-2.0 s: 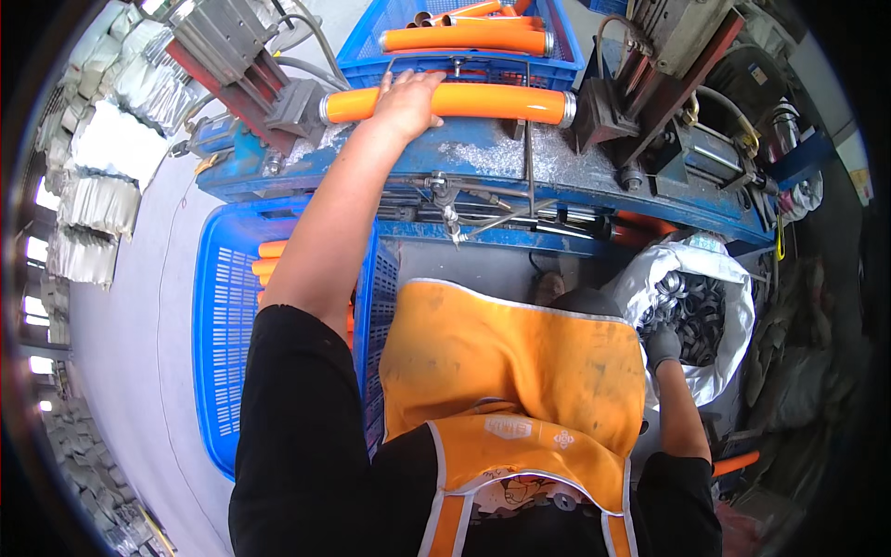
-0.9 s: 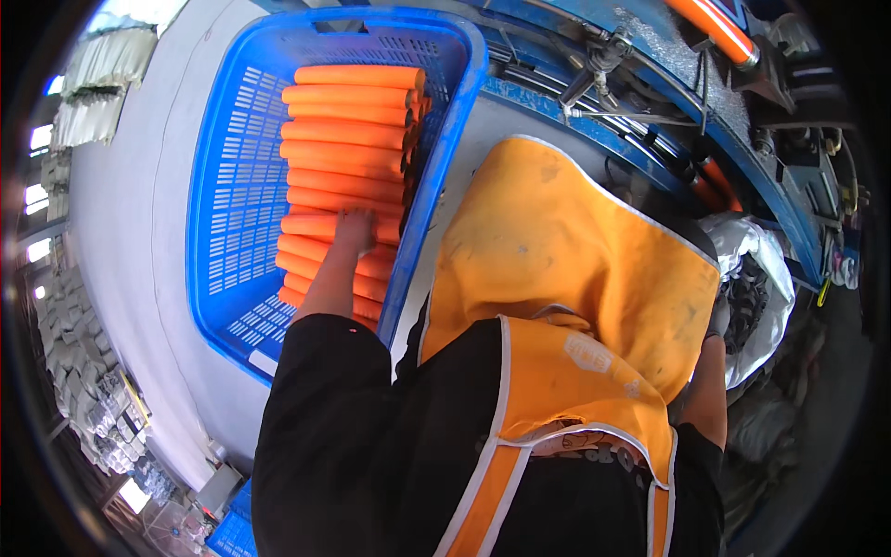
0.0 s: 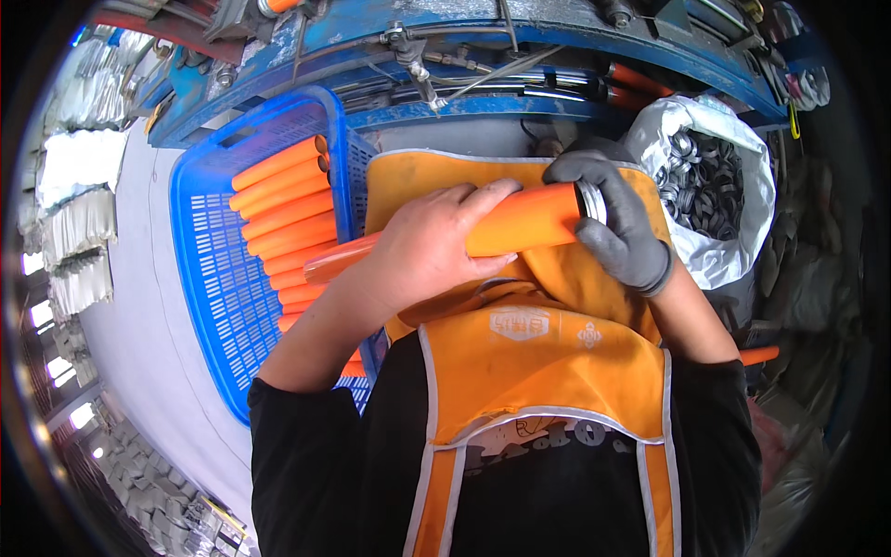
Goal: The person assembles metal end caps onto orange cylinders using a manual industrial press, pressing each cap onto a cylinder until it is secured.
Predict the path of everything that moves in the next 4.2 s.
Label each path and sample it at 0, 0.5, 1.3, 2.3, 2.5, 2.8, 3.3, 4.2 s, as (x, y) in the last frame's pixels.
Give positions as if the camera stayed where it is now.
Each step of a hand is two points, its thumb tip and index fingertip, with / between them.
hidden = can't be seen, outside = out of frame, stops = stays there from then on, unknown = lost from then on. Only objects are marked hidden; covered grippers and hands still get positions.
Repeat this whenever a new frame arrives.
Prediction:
orange cylinder: (445, 237) (438, 243) (436, 222) (411, 162) (293, 141) (251, 84) (473, 214) (468, 222)
metal end cap: (592, 203) (573, 219) (630, 200) (678, 184) (657, 162) (520, 203) (377, 254) (383, 268)
metal end cap: hidden hidden hidden hidden hidden hidden (633, 169) (608, 198)
left hand: (502, 254)/(508, 187) (505, 253)/(506, 194) (479, 237)/(475, 192) (360, 161)/(428, 133) (314, 147)/(338, 85) (350, 153)/(315, 111) (476, 247)/(473, 189) (476, 249)/(472, 204)
right hand: (572, 224)/(561, 171) (568, 202)/(551, 193) (591, 188)/(582, 169) (676, 207)/(684, 206) (674, 215)/(680, 215) (684, 208)/(687, 207) (677, 186)/(663, 186) (659, 186)/(630, 173)

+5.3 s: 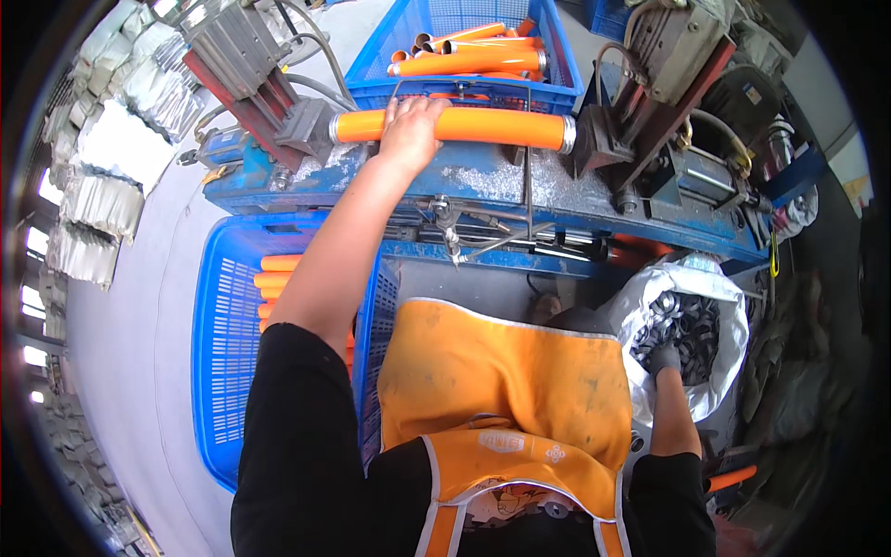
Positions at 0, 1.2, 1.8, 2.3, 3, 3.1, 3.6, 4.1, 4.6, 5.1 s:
orange cylinder: (452, 127) (471, 156) stops
orange cylinder: hidden (323, 419) (393, 318) (440, 367) (433, 360) (433, 358) (452, 350) (451, 360) (464, 336) (433, 303)
metal end cap: (568, 134) (611, 102) hidden hidden hidden hidden hidden hidden hidden hidden
metal end cap: hidden hidden (606, 306) (564, 371) (546, 367) (551, 367) (616, 355) (594, 369) (641, 348) (590, 345)
left hand: (436, 143)/(445, 103) (350, 426)/(351, 411) (427, 341)/(415, 290) (500, 391)/(501, 356) (496, 388)/(494, 344) (499, 391)/(499, 343) (466, 380)/(486, 347) (462, 381)/(472, 345) (490, 459)/(520, 408) (407, 310)/(462, 295)
right hand: (654, 349)/(658, 347) (676, 334)/(688, 329) (625, 312)/(618, 290) (548, 378)/(542, 348) (529, 366)/(532, 346) (532, 372)/(536, 346) (595, 362)/(596, 336) (590, 362)/(583, 349) (643, 331)/(623, 318) (650, 348)/(651, 340)

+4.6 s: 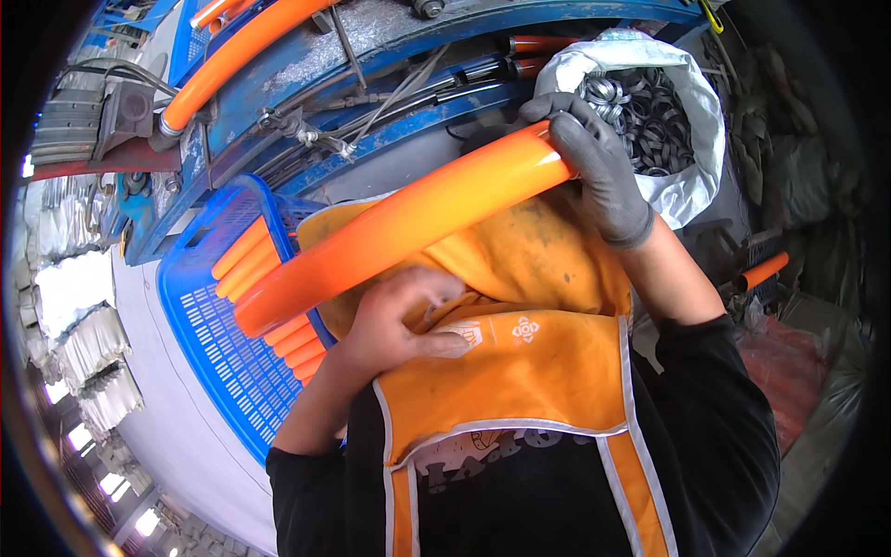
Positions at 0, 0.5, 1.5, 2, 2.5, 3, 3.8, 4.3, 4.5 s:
orange cylinder: (404, 223) (334, 211) (405, 245) (408, 267) (407, 258) (238, 158) (211, 67) (178, 120) (178, 120)
metal end cap: (568, 145) (502, 168) (281, 322) (287, 330) (284, 331) (161, 258) (155, 137) hidden hidden
metal end cap: hidden hidden (580, 138) (585, 173) (564, 166) (467, 58) outside stops
left hand: (455, 351)/(457, 279) (263, 239)/(320, 188) (404, 282)/(380, 221) (419, 289)/(403, 236) (410, 277)/(389, 228) (279, 184)/(252, 137) (247, 90)/(209, 67) (302, 295)/(284, 285) (318, 295)/(301, 282)
right hand: (554, 120)/(525, 116) (622, 156)/(619, 146) (596, 135)/(574, 119) (557, 184)/(533, 161) (553, 155)/(523, 141) (617, 143)/(630, 123) (619, 136)/(630, 132) (637, 144)/(640, 142) (634, 137)/(639, 134)

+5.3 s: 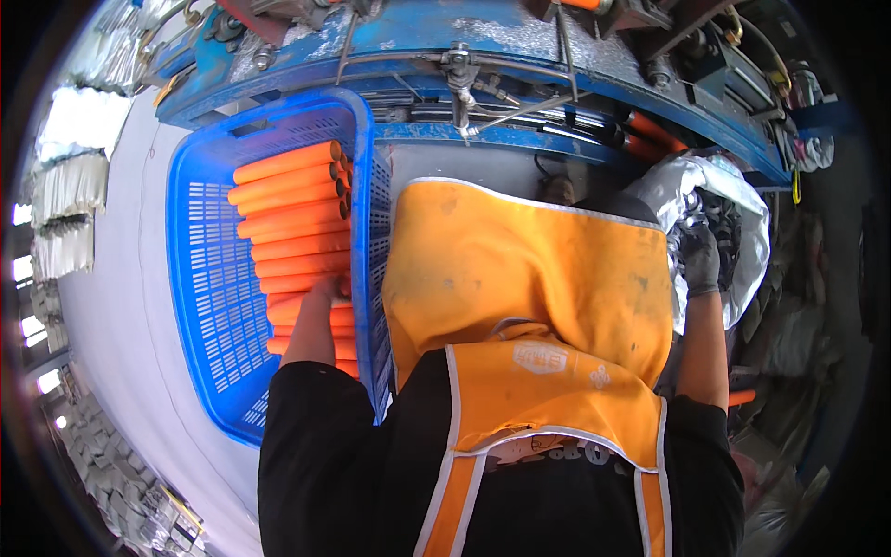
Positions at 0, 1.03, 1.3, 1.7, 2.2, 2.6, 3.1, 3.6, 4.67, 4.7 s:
orange cylinder: (309, 305) (490, 261) (490, 271) (484, 276) (486, 273) (522, 252) (512, 213) (407, 160) (534, 278) (533, 278)
metal end cap: hidden (630, 252) (624, 267) (617, 265) (600, 260) (690, 256) (627, 231) (553, 197) (370, 285) (369, 285)
left hand: (344, 288)/(338, 269) (539, 288)/(543, 221) (544, 298)/(550, 242) (547, 294)/(549, 241) (543, 293)/(549, 235) (534, 351)/(552, 271) (471, 205)/(507, 191) (376, 160)/(413, 113) (506, 304)/(516, 248) (506, 303)/(516, 248)
right hand: (700, 230)/(696, 227) (637, 272)/(637, 211) (625, 283)/(625, 227) (603, 271)/(603, 241) (587, 270)/(592, 240) (685, 253)/(667, 227) (695, 215)/(669, 189) (665, 235)/(666, 225) (677, 275)/(655, 245) (676, 273)/(653, 245)

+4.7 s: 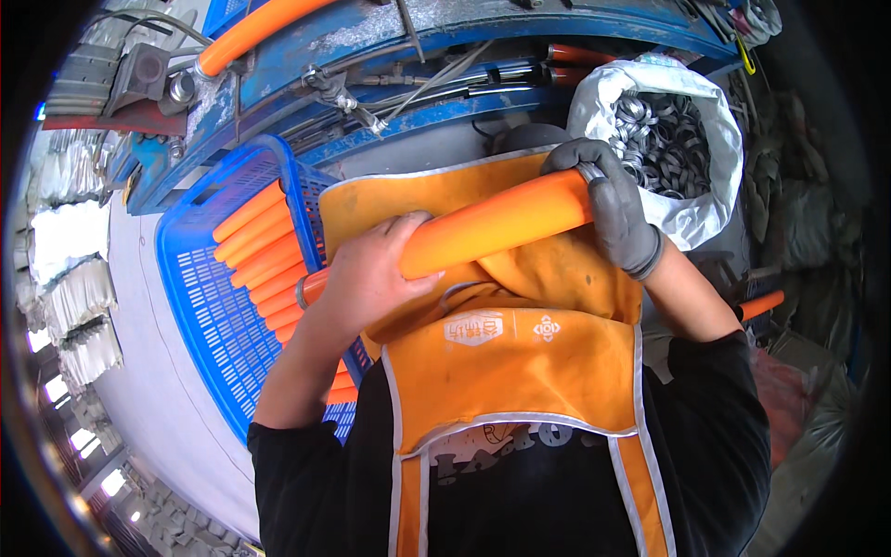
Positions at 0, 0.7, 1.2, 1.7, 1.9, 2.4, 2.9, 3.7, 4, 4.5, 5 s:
orange cylinder: (443, 242) (444, 245) (428, 243) (313, 132) (293, 53) outside (310, 2) (264, 22) stops
orange cylinder: hidden hidden hidden hidden hidden hidden hidden (250, 261) (277, 253) (259, 239) (209, 180)
metal end cap: (302, 292) (309, 307) (292, 308) (181, 227) (163, 151) (208, 66) (205, 74) (198, 72) stops
metal end cap: (589, 181) (575, 184) (576, 177) (489, 62) outside outside outside outside outside outside hidden
left hand: (433, 274)/(425, 219) (437, 259)/(426, 219) (425, 260)/(409, 217) (317, 149)/(298, 96) (294, 75)/(284, 27) (317, 20)/outside (313, 34)/outside (258, 198)/(239, 191) (295, 232)/(298, 244) (269, 219)/(287, 210) (266, 238)/(247, 213)
right hand: (590, 187)/(557, 166) (586, 167)/(560, 164) (587, 161)/(557, 155) (626, 169)/(631, 158) (615, 166)/(624, 163) (618, 173)/(622, 167) (614, 164)/(624, 161) (646, 165)/(648, 162) (655, 163)/(650, 165) (669, 146)/(654, 137) (657, 115)/(630, 88)

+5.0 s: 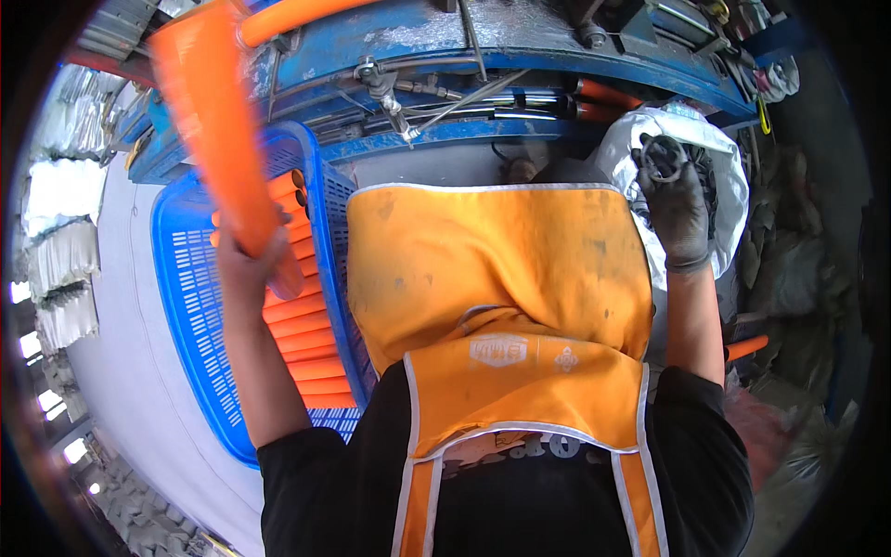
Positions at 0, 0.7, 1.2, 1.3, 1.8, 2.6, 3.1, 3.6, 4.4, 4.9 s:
orange cylinder: (230, 160) (479, 273) (474, 272) (486, 251) (297, 214) (482, 251) (490, 269) (490, 267) (352, 26) outside
metal end cap: (663, 164) (639, 227) (631, 228) (633, 227) (505, 168) (323, 297) (340, 307) (339, 306) (164, 126) (225, 53)
metal end cap: hidden hidden hidden hidden hidden (647, 200) (638, 230) (626, 231) (542, 10) outside
left hand: (284, 234)/(265, 203) (441, 306)/(441, 251) (442, 295)/(441, 245) (457, 292)/(456, 251) (357, 221)/(336, 138) (451, 283)/(444, 224) (459, 293)/(461, 247) (459, 289)/(458, 240) (311, 75)/(302, 21) (345, 23)/outside
right hand: (686, 167)/(664, 137) (635, 232)/(609, 203) (625, 221)/(604, 205) (633, 211)/(609, 195) (650, 186)/(654, 180) (662, 211)/(640, 168) (635, 227)/(616, 207) (630, 220)/(606, 202) (627, 202)/(635, 190) (621, 208)/(631, 201)

